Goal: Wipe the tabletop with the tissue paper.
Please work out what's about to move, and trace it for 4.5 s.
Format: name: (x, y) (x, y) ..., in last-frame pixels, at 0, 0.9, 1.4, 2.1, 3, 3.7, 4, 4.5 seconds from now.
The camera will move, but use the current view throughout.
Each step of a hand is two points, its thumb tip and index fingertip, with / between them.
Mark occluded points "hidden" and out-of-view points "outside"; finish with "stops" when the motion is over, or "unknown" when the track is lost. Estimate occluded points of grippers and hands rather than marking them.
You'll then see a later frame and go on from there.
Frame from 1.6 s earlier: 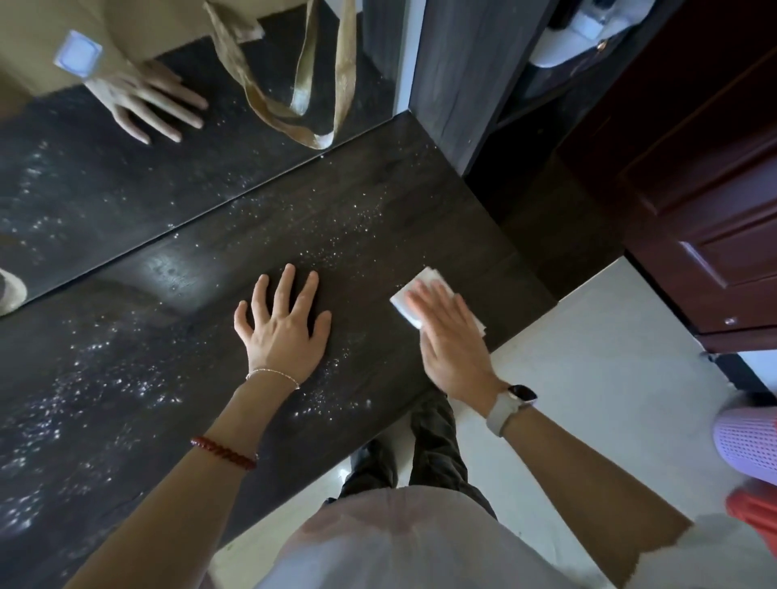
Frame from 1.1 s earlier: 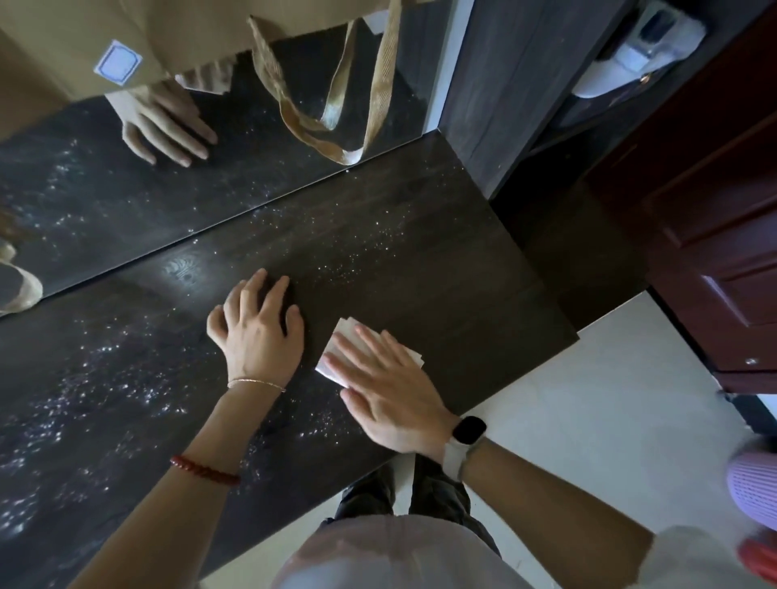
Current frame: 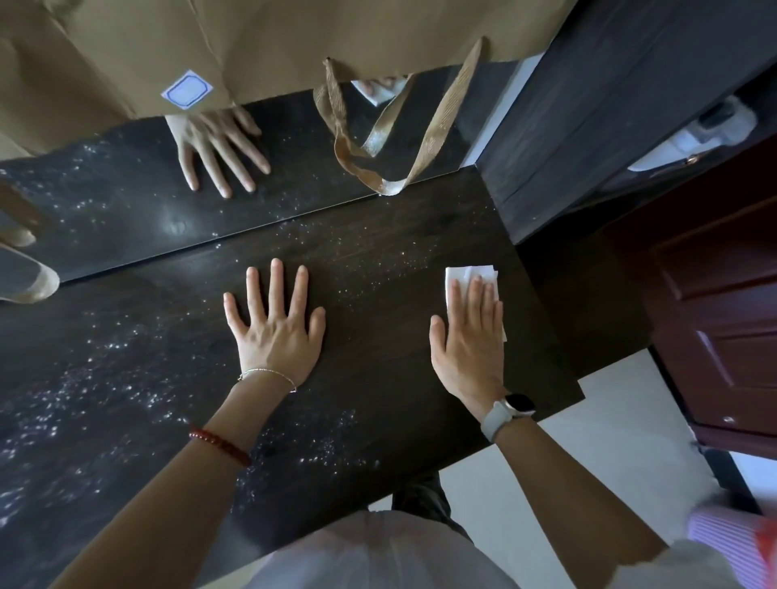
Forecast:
folded white tissue paper: (474, 295) (415, 246) (425, 244) (222, 259) (353, 229) (298, 359) (480, 327) (421, 396)
left hand: (318, 306)/(299, 263) (319, 305)/(299, 264) (306, 303)/(283, 259) (159, 326)/(144, 294) (217, 321)/(198, 277) (226, 323)/(209, 281) (226, 326)/(207, 285) (209, 433)/(194, 386)
right hand: (433, 315)/(457, 278) (406, 276)/(401, 244) (416, 266)/(412, 245) (210, 283)/(204, 245) (335, 256)/(340, 221) (299, 405)/(278, 368) (456, 352)/(468, 319) (402, 425)/(408, 384)

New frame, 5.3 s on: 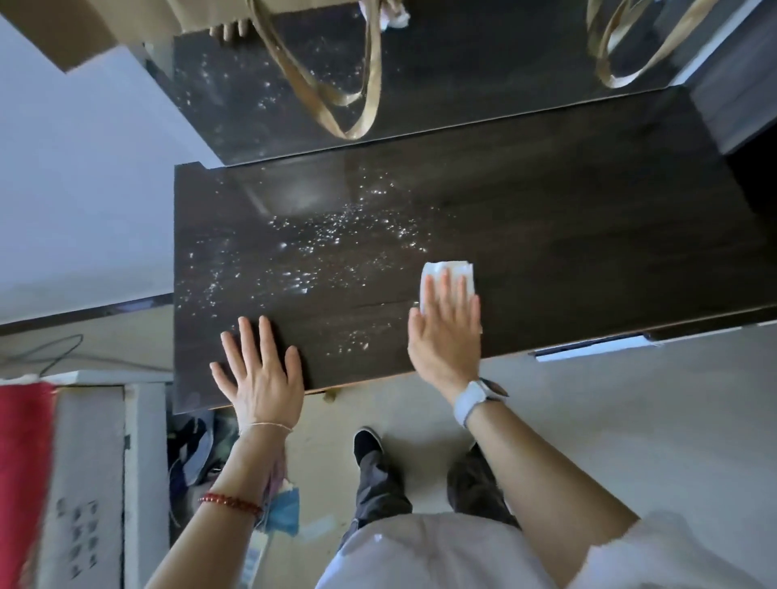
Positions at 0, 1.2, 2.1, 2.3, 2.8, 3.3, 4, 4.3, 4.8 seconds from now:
folded white tissue paper: (448, 284) (244, 343) (258, 336) (353, 312) (435, 209) (443, 200) (445, 149) (320, 190) (296, 277)
left hand: (287, 349)/(261, 317) (288, 351)/(258, 329) (290, 347)/(265, 322) (389, 330)/(368, 299) (462, 230)/(447, 200) (464, 220)/(455, 194) (470, 169)/(462, 147) (351, 203)/(330, 173) (336, 285)/(311, 257)
right hand: (417, 308)/(431, 272) (387, 334)/(395, 305) (460, 311)/(473, 279) (518, 283)/(531, 252) (557, 260)/(577, 234) (531, 253)/(548, 227) (520, 250)/(542, 224) (519, 251)/(543, 223) (532, 252)/(538, 228)

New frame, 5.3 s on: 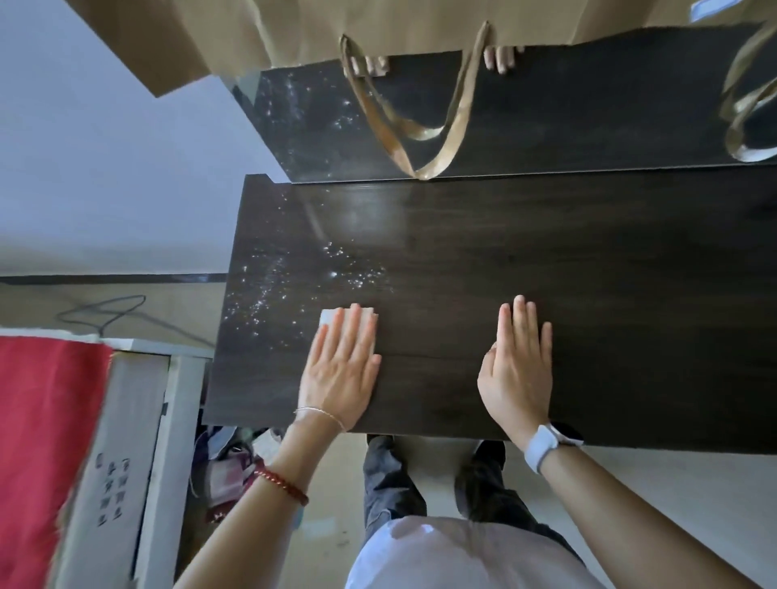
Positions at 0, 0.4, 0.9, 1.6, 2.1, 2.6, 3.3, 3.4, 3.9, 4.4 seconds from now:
folded white tissue paper: (346, 327) (237, 298) (252, 201) (326, 206) (377, 255) (377, 267) (319, 319) (288, 279) (261, 341) (318, 376)
left hand: (372, 354)/(363, 316) (266, 319)/(258, 280) (281, 210)/(266, 181) (373, 210)/(334, 183) (385, 286)/(394, 256) (383, 303)/(397, 267) (328, 347)/(334, 310) (305, 305)/(308, 270) (280, 366)/(277, 328) (350, 396)/(333, 356)
right hand: (500, 343)/(510, 308) (442, 327)/(462, 299) (445, 325)/(466, 297) (444, 325)/(467, 298) (443, 327)/(464, 299) (445, 327)/(463, 298) (447, 328)/(462, 295) (447, 328)/(463, 295) (444, 329)/(460, 296) (461, 332)/(458, 298)

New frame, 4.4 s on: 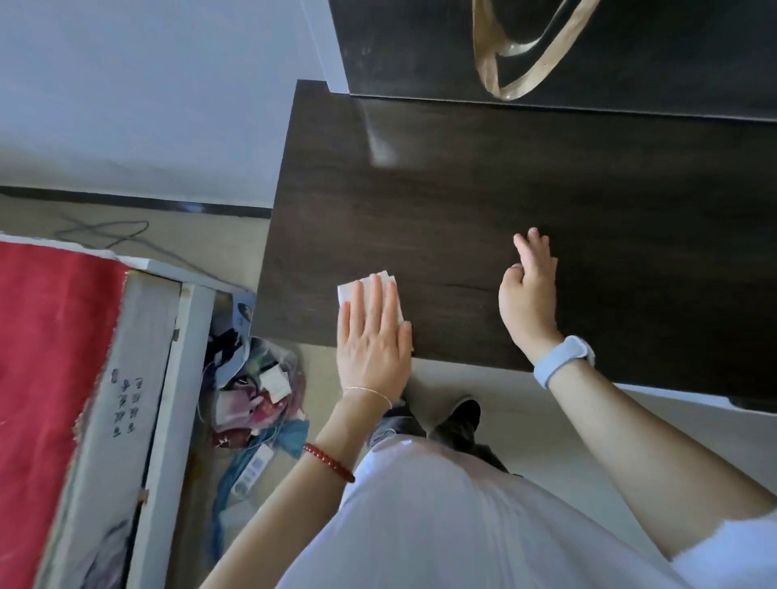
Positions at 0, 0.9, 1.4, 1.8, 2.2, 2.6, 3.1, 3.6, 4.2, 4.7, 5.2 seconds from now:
folded white tissue paper: (369, 299) (306, 304) (383, 300) (527, 338) (578, 321) (643, 285) (428, 261) (425, 209) (466, 150) (306, 107) (272, 167)
left hand: (401, 321)/(384, 281) (323, 321)/(324, 290) (362, 291)/(374, 285) (491, 304)/(511, 316) (514, 277)/(540, 294) (411, 282)/(387, 260) (319, 280)/(295, 251) (310, 271)/(297, 245) (277, 210)/(271, 180) (275, 215)/(274, 181) (242, 222)/(243, 206)
right hand: (519, 268)/(517, 234) (540, 351)/(528, 321) (507, 338)/(498, 303) (563, 326)/(558, 329) (576, 326)/(568, 312) (644, 313)/(650, 286) (410, 289)/(413, 254) (410, 231)/(413, 211) (441, 165)/(466, 143) (298, 132)/(303, 106) (291, 187)/(271, 176)

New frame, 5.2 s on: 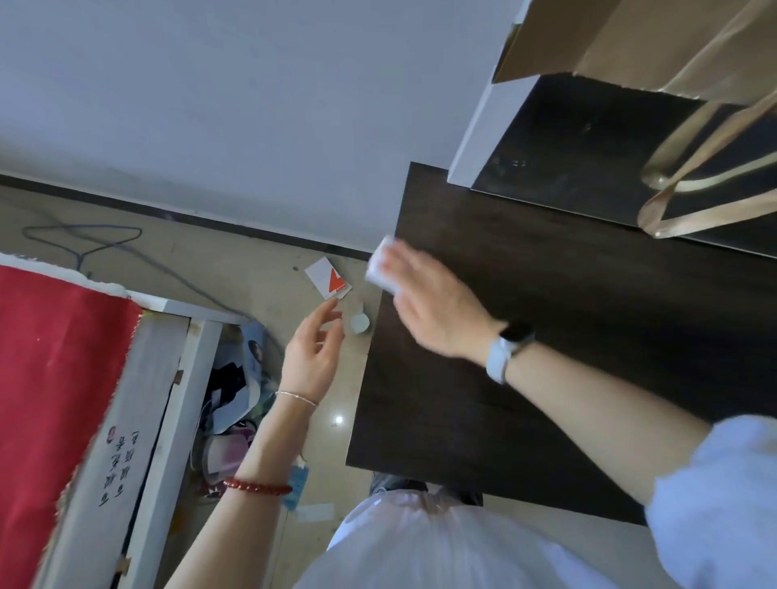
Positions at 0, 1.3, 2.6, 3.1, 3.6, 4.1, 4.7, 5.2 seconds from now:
folded white tissue paper: (386, 264) (739, 499) (553, 268) outside outside outside outside outside
left hand: (339, 318)/(338, 294) (452, 430)/(429, 386) (443, 326)/(414, 286) (708, 471)/(709, 417) outside outside outside outside
right hand: (408, 291)/(381, 272) (704, 518)/(720, 488) (541, 294)/(554, 253) outside outside outside outside outside

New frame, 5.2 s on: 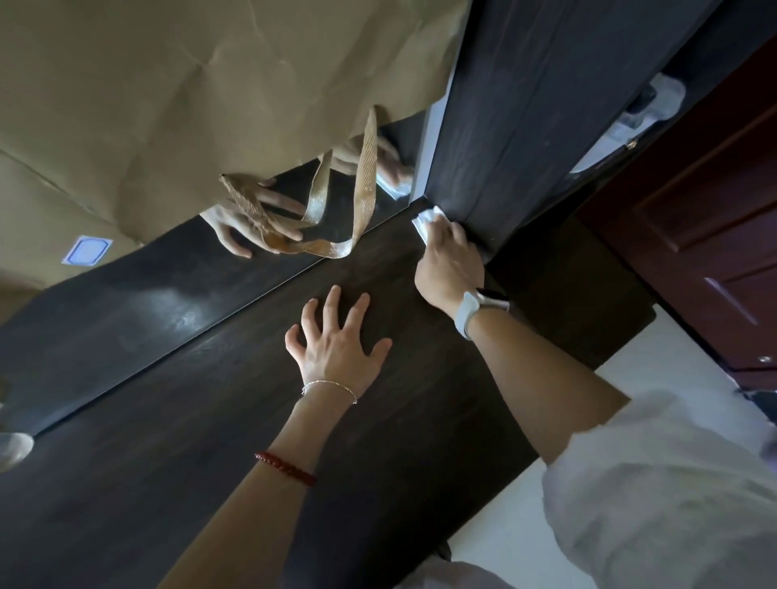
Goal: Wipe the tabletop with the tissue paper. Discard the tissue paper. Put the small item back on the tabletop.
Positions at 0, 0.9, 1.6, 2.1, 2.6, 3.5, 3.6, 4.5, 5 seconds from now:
folded white tissue paper: (430, 225) (473, 439) (552, 449) outside outside outside outside hidden hidden
left hand: (386, 333)/(364, 288) (446, 418)/(434, 370) (454, 410)/(450, 377) outside outside outside outside outside outside
right hand: (435, 258)/(431, 218) (490, 479)/(466, 448) (558, 489)/(552, 463) outside outside outside outside outside outside

